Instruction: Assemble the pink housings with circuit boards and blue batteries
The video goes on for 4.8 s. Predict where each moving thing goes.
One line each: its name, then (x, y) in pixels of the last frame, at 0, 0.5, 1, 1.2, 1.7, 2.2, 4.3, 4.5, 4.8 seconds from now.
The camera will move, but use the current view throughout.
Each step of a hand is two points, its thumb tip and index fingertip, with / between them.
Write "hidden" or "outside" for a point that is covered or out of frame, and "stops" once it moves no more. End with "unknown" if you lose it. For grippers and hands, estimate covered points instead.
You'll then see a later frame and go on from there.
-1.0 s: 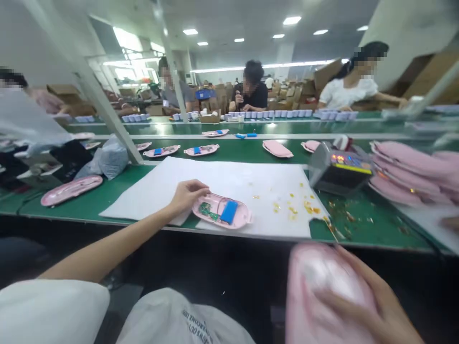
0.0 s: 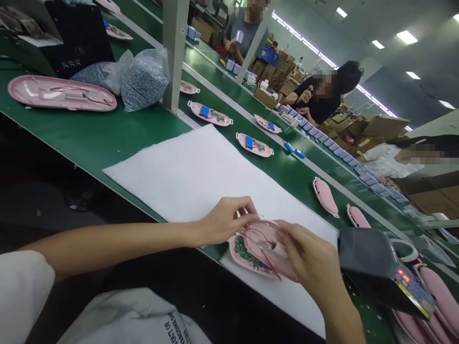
pink housing cover with wires: (273, 248) (267, 229) (267, 230) (267, 229) (266, 222) (265, 229) (264, 221) (262, 221) (269, 222)
left hand: (258, 217)/(254, 221) (256, 224)/(256, 228) (262, 228)/(258, 228) (261, 217)/(261, 222) (261, 219)/(251, 200) (262, 224)/(253, 207) (258, 214)/(267, 204) (263, 216)/(270, 212) (263, 215)/(266, 213)
right hand: (285, 240)/(275, 233) (284, 220)/(278, 212) (285, 222)/(281, 213) (281, 221)/(273, 213) (272, 212)/(270, 206) (261, 217)/(259, 213) unknown

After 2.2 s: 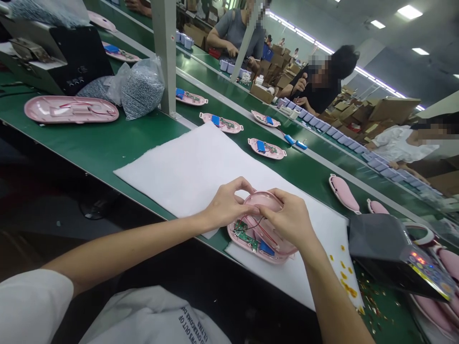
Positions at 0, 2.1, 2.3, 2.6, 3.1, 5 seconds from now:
pink housing cover with wires: (269, 220) (269, 212) (266, 212) (273, 212) (268, 210) (345, 195)
left hand: (262, 212)/(252, 197) (260, 204)/(267, 194) (264, 205)/(271, 201) (264, 205)/(267, 202) (252, 205)/(260, 203) unknown

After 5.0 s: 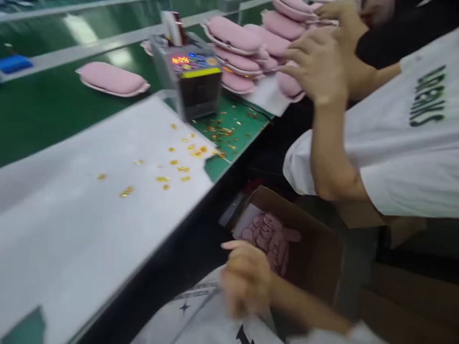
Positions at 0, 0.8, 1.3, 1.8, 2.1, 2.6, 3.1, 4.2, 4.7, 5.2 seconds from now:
pink housing base with circuit board and blue battery: hidden (78, 256) (64, 283) (40, 307) stops
pink housing cover with wires: hidden hidden (106, 224) outside outside (8, 239) (26, 253) outside outside (23, 256)

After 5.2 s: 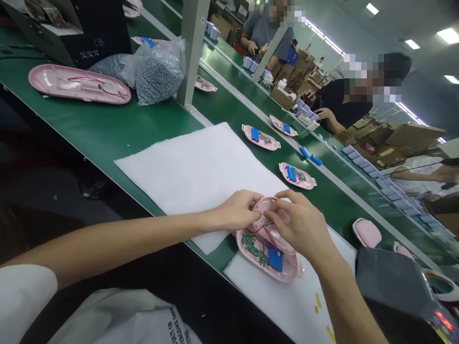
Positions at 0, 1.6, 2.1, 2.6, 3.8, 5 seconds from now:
pink housing cover with wires: (274, 222) (364, 228) stops
pink housing base with circuit board and blue battery: (297, 176) hidden hidden (268, 243) (254, 247) (254, 247)
pink housing cover with wires: hidden hidden hidden outside (307, 237) hidden

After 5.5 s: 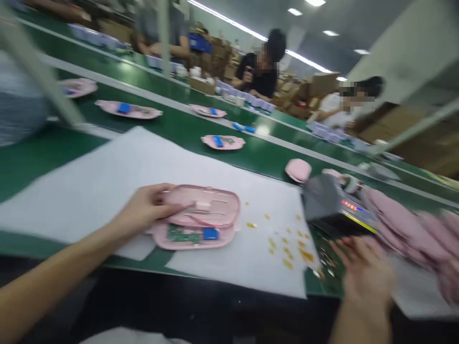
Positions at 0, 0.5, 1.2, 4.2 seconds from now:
pink housing cover with wires: (201, 205) (204, 206) (214, 208) (293, 167)
pink housing base with circuit board and blue battery: (223, 142) (223, 142) (223, 142) (189, 230)
left hand: (187, 208)/(184, 197) (177, 214)/(182, 200) (176, 215)/(182, 205) (179, 217)/(177, 219)

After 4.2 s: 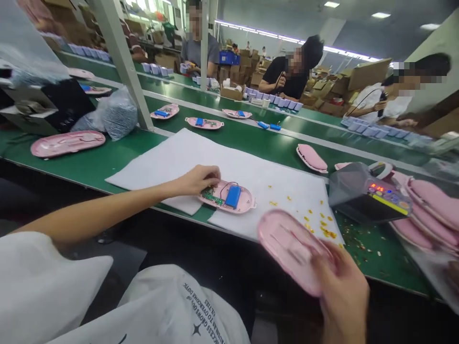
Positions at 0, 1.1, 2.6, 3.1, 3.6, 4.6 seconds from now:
pink housing cover with wires: (298, 251) (223, 182) (237, 182) (236, 180) (235, 178) (225, 178)
left hand: (220, 183)/(219, 185) (205, 166)/(212, 167) (227, 175)/(222, 181) unknown
right hand: (308, 242)/(309, 237) (217, 171)/(216, 171) (226, 170)/(221, 162) (381, 206)/(366, 210) unknown

